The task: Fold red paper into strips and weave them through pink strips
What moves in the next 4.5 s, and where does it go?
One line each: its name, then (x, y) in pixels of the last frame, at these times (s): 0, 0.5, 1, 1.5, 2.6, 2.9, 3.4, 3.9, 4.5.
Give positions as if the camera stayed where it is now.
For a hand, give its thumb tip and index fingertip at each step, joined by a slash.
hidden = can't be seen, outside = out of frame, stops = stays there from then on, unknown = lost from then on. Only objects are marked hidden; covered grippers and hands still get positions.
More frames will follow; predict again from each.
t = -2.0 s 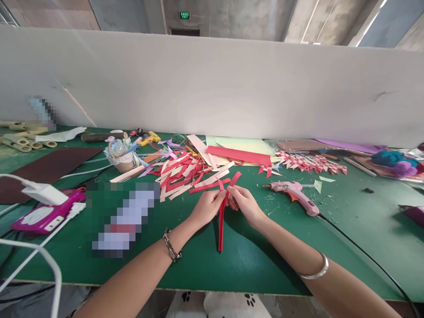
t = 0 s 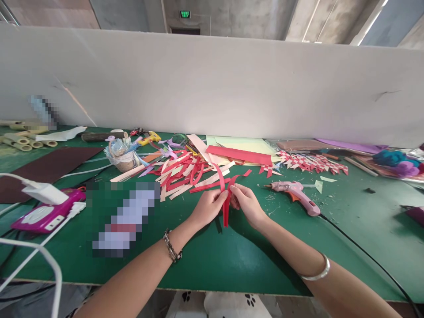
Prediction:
long red paper strip: (223, 191) (216, 184) (221, 187) (219, 183) stops
red paper strip: (229, 193) (229, 190) (230, 185) stops
left hand: (229, 190)/(224, 204) (222, 183)/(219, 201) (226, 187)/(222, 207) (223, 184)/(218, 201) (224, 187)/(220, 203) stops
right hand: (229, 184)/(234, 199) (228, 184)/(232, 199) (225, 186)/(231, 202) (231, 181)/(234, 196) (225, 188)/(227, 203) (226, 188)/(225, 204) (225, 188)/(229, 204) (227, 187)/(229, 203) (227, 188)/(232, 204)

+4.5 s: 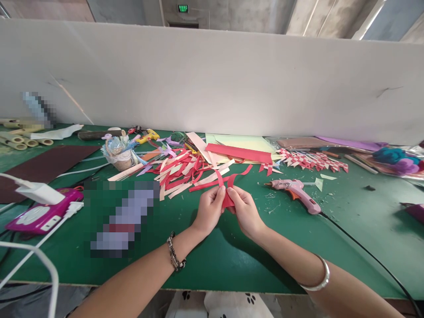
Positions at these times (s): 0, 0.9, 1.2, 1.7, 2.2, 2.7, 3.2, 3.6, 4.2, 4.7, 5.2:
long red paper strip: (221, 182) (220, 182) (209, 178) (208, 202) stops
red paper strip: (231, 185) (227, 188) (234, 179) (227, 189) (213, 209) (226, 217) (230, 221) (236, 202) (222, 210) (228, 215) (219, 211)
left hand: (227, 185)/(222, 205) (226, 186)/(218, 202) (215, 177)/(209, 195) (142, 190)/(148, 185) (217, 189)/(218, 195) (227, 198)/(229, 208) (223, 187)/(224, 186) (207, 182)/(200, 190) (208, 195)/(222, 201) (216, 210)/(213, 212) (214, 211)/(213, 209)
right hand: (227, 187)/(232, 203) (225, 187)/(231, 202) (231, 182)/(234, 198) (225, 187)/(229, 203) (210, 219)/(219, 232) (232, 197)/(218, 187) (236, 220)/(243, 231) (249, 210)/(254, 228) (237, 202)/(244, 216) (237, 213)/(240, 214) (222, 216)/(229, 226)

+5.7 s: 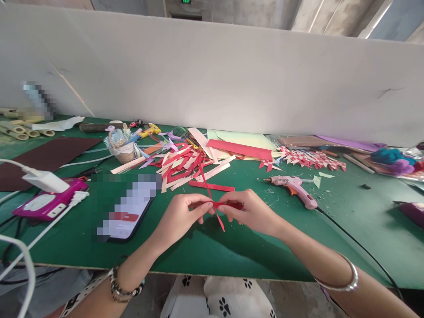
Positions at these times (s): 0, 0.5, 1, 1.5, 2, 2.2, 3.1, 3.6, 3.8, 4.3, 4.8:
red paper strip: (217, 205) (219, 203) (217, 204) (215, 205) (231, 206) (230, 210) (217, 209) (217, 209) (216, 208) (217, 207) (218, 204)
left hand: (213, 203)/(215, 209) (212, 200)/(216, 203) (213, 197)/(213, 204) (211, 198)/(211, 207) (206, 192)/(205, 203) (207, 193)/(206, 202) (217, 206)/(219, 214) (218, 209)/(221, 216) (217, 209)/(222, 215) (208, 202)/(212, 210) (195, 198)/(198, 207)
right hand: (219, 208)/(219, 215) (221, 208)/(230, 217) (221, 200)/(229, 217) (218, 204)/(220, 223) (232, 183)/(220, 190) (231, 195)/(215, 191) (219, 208)/(225, 215) (219, 206)/(225, 216) (219, 207)/(226, 216) (224, 205)/(227, 215) (233, 212)/(236, 219)

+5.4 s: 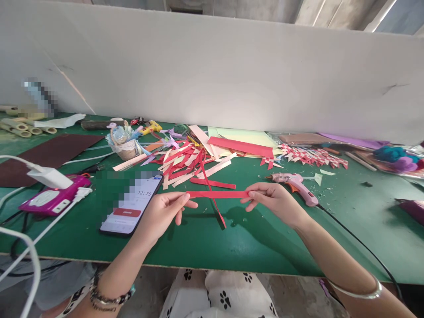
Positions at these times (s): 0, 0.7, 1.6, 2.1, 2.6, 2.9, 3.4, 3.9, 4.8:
long red paper strip: (210, 189) (210, 189) (210, 189) (210, 189) (210, 189) (206, 196) (221, 187) (225, 178) (227, 182)
red paper strip: (217, 194) (220, 195) (230, 192) (230, 157) (224, 167) stops
left hand: (190, 194)/(195, 205) (190, 198)/(194, 207) (193, 210)/(197, 216) (193, 208)/(188, 227) (201, 224)/(195, 241) (198, 218)/(188, 238) (215, 176)/(219, 179) (227, 184)/(231, 187) (221, 181)/(221, 184)
right hand: (247, 192)/(244, 197) (253, 190)/(248, 197) (261, 186)/(251, 188) (243, 171)/(231, 170) (219, 188)/(207, 189) (211, 181)/(207, 184) (239, 202)/(237, 224) (238, 192)/(236, 211) (233, 194)/(230, 195)

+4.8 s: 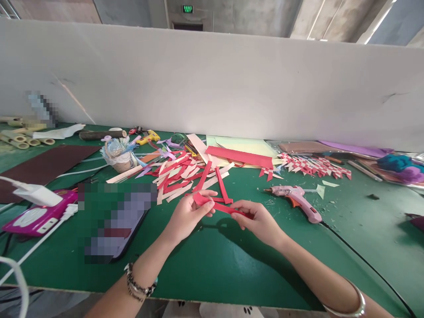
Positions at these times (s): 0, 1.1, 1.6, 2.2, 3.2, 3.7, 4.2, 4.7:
long red paper strip: (221, 207) (220, 199) (225, 192) (223, 190) (221, 206) (228, 164) (208, 173) (203, 176)
left hand: (217, 200)/(217, 201) (203, 192)/(201, 190) (201, 191)/(199, 187) (194, 188)/(195, 185) (195, 199)/(197, 199) (193, 191)/(211, 162) (209, 172)/(214, 176) (206, 173)/(211, 179)
right hand: (230, 214)/(228, 213) (241, 202)/(237, 203) (251, 193)/(248, 194) (251, 194)/(250, 197) (243, 220)/(238, 242) (240, 199)/(237, 231) (235, 168)/(232, 164) (238, 159)/(239, 155)

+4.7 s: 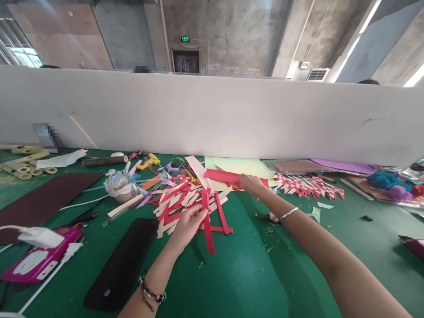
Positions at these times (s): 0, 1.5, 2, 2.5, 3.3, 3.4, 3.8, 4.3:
long red paper strip: (207, 221) (195, 213) (211, 208) (220, 190) (216, 184) (217, 184) (220, 187) (217, 182)
wide folded red paper sheet: (235, 178) hidden (256, 176) stops
red-handled scissors: hidden hidden (244, 149) (240, 164) (230, 200) (230, 200) (232, 201) (232, 205)
left hand: (209, 209)/(213, 213) (191, 200)/(192, 209) (207, 183)/(209, 191) (210, 163)/(214, 173) (210, 161)/(209, 175) (211, 162)/(211, 176) (213, 165)/(209, 182) (211, 162)/(210, 178)

